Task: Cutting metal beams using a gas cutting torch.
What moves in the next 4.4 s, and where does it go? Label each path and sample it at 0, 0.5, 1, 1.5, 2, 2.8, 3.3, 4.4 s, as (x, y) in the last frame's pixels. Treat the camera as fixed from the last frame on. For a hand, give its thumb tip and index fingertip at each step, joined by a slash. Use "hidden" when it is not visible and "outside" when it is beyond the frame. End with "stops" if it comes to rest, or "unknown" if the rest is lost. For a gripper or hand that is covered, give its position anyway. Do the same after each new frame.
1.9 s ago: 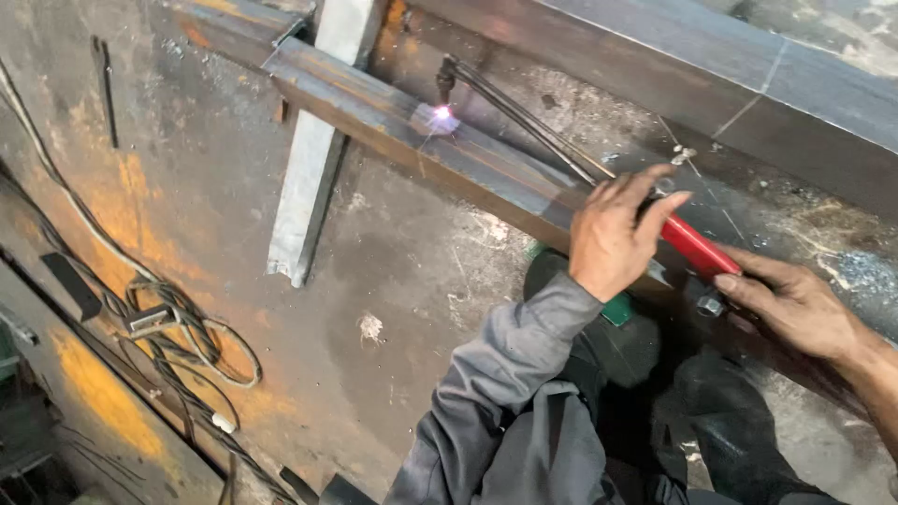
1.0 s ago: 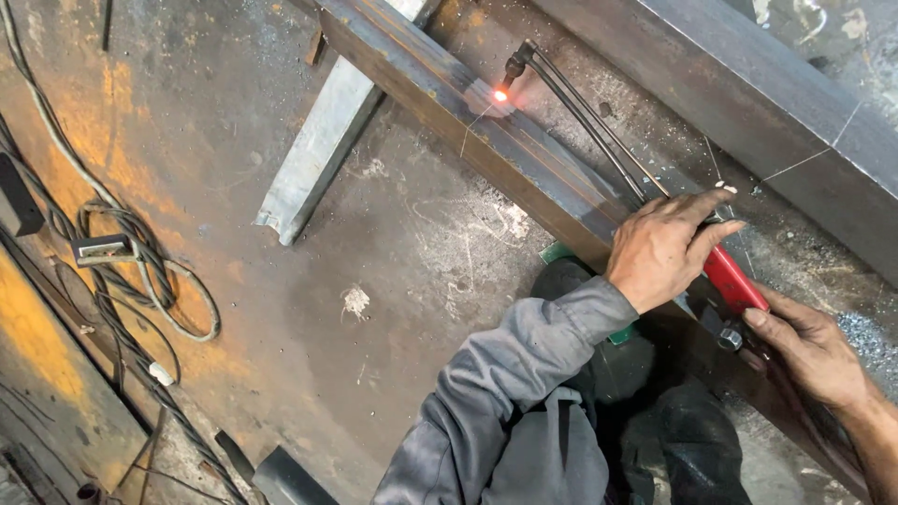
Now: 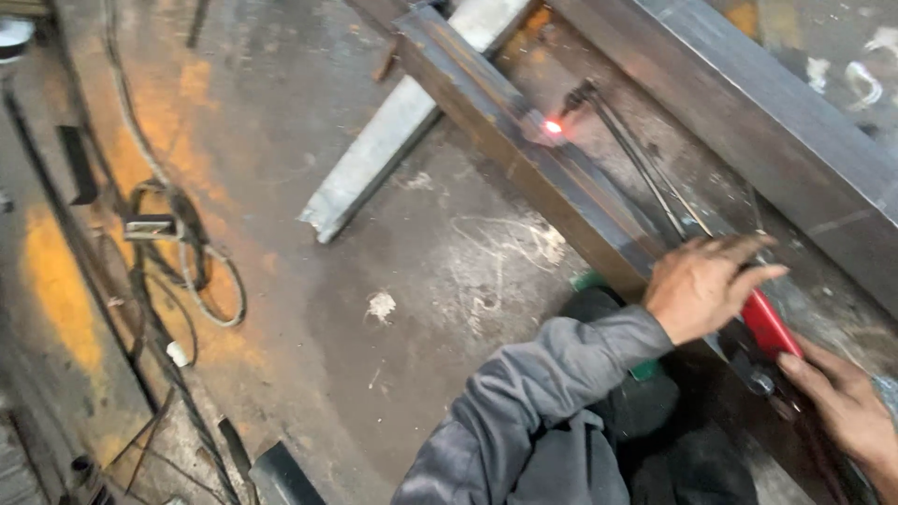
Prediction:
left hand: (781, 277)/(766, 246) (777, 279)/(763, 248) (779, 286)/(764, 248) (784, 287)/(763, 254) (786, 289)/(760, 255) (784, 294)/(757, 257) (784, 296)/(756, 261) (783, 293)/(750, 256)
right hand: (791, 362)/(783, 337) (778, 368)/(766, 344) (780, 371)/(773, 347) (786, 374)/(775, 351) (783, 376)/(772, 348) stops

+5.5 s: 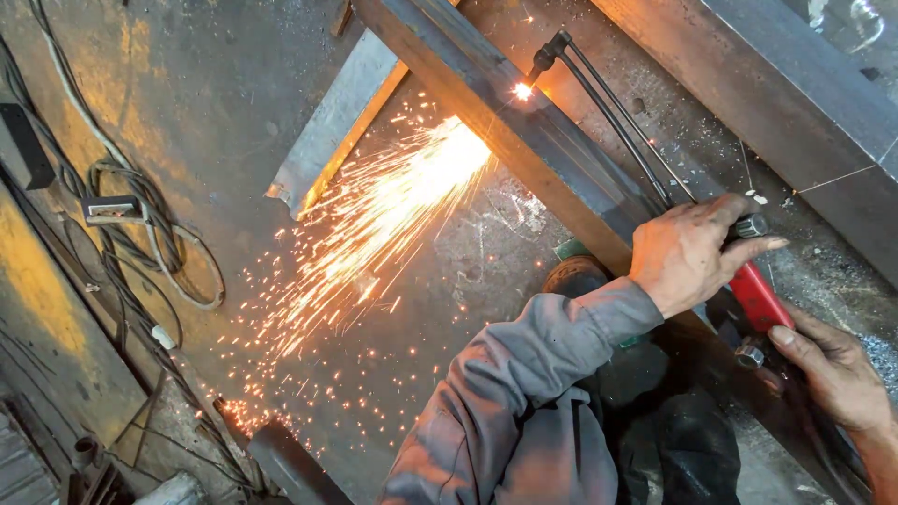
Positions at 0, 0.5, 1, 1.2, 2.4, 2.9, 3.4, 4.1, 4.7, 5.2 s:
left hand: (778, 249)/(745, 215) (777, 254)/(740, 213) (777, 253)/(738, 218) (774, 253)/(737, 219) (772, 251)/(734, 218) (771, 250)/(731, 216) stops

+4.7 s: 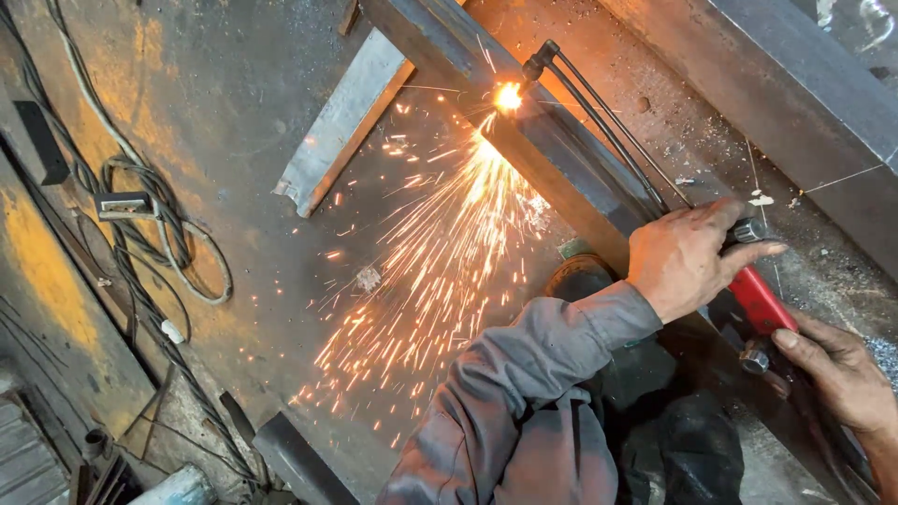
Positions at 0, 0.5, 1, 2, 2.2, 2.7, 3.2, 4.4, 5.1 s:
gas cutting torch with red handle: (666, 201) (666, 202) (664, 202) (663, 204) (662, 204) (664, 204) (665, 205) (666, 202) (683, 191)
left hand: (779, 256)/(735, 216) (778, 257)/(736, 218) (775, 256)/(734, 221) (776, 264)/(733, 223) (775, 262)/(733, 224) (778, 263)/(730, 229) (777, 262)/(734, 224) (781, 260)/(738, 226) (781, 299)/(775, 248)
right hand: (779, 335)/(766, 315) (780, 336)/(766, 316) (777, 339)/(764, 317) (775, 340)/(759, 318) (773, 339)/(756, 316) (780, 339)/(765, 317) (782, 337)/(763, 313) (790, 336)/(768, 319) (824, 347)/(798, 339)

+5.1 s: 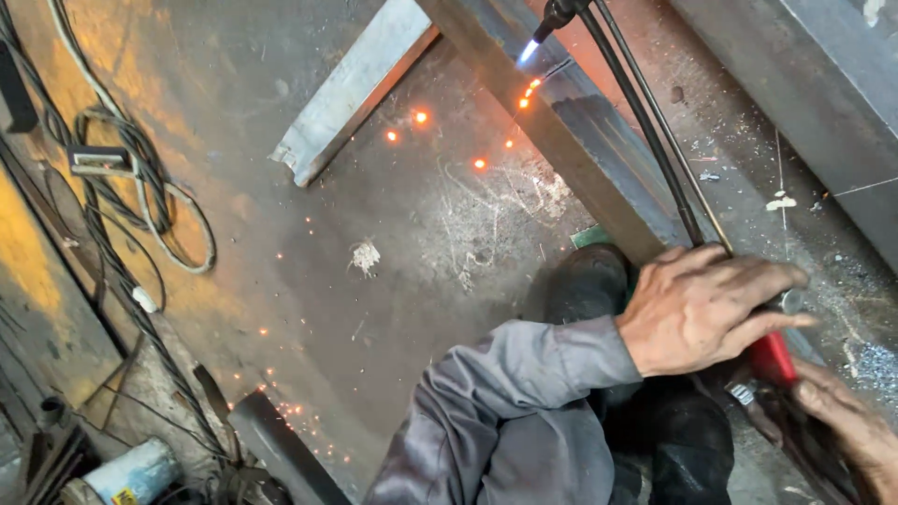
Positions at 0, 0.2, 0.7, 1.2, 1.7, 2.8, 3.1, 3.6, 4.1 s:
gas cutting torch with red handle: (690, 217) (700, 210) (630, 241) (619, 246) (633, 250) stops
left hand: (791, 336)/(790, 286) (767, 337)/(794, 289) (602, 257)/(624, 259) (637, 290)/(650, 297) (647, 303)/(647, 305) stops
right hand: (795, 381)/(770, 371) (794, 394)/(775, 366) (729, 380)/(741, 334) (713, 368)/(720, 317) (723, 375)/(736, 328) stops

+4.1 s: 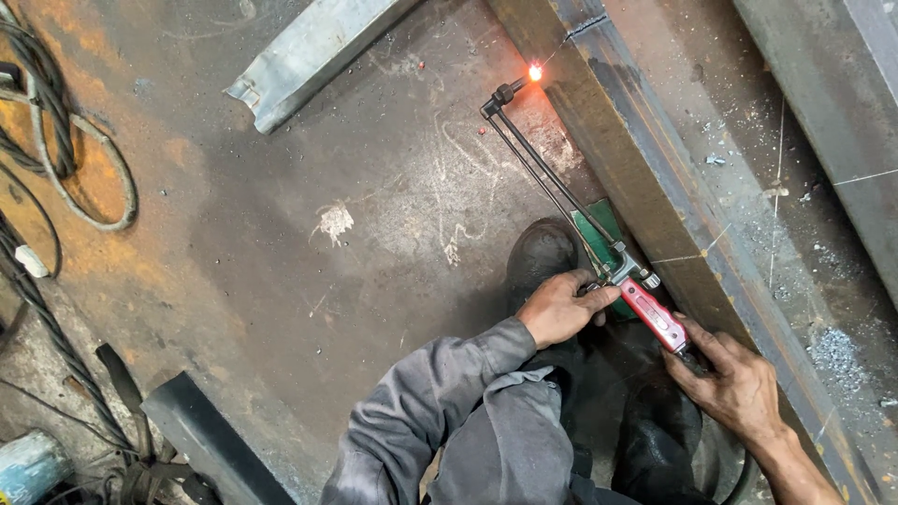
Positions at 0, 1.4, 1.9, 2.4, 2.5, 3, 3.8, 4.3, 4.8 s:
left hand: (616, 292)/(607, 294) (612, 287)/(604, 300) (613, 286)/(602, 306) (609, 285)/(602, 301) (607, 285)/(601, 301) (606, 285)/(599, 304) (606, 284)/(599, 302) stops

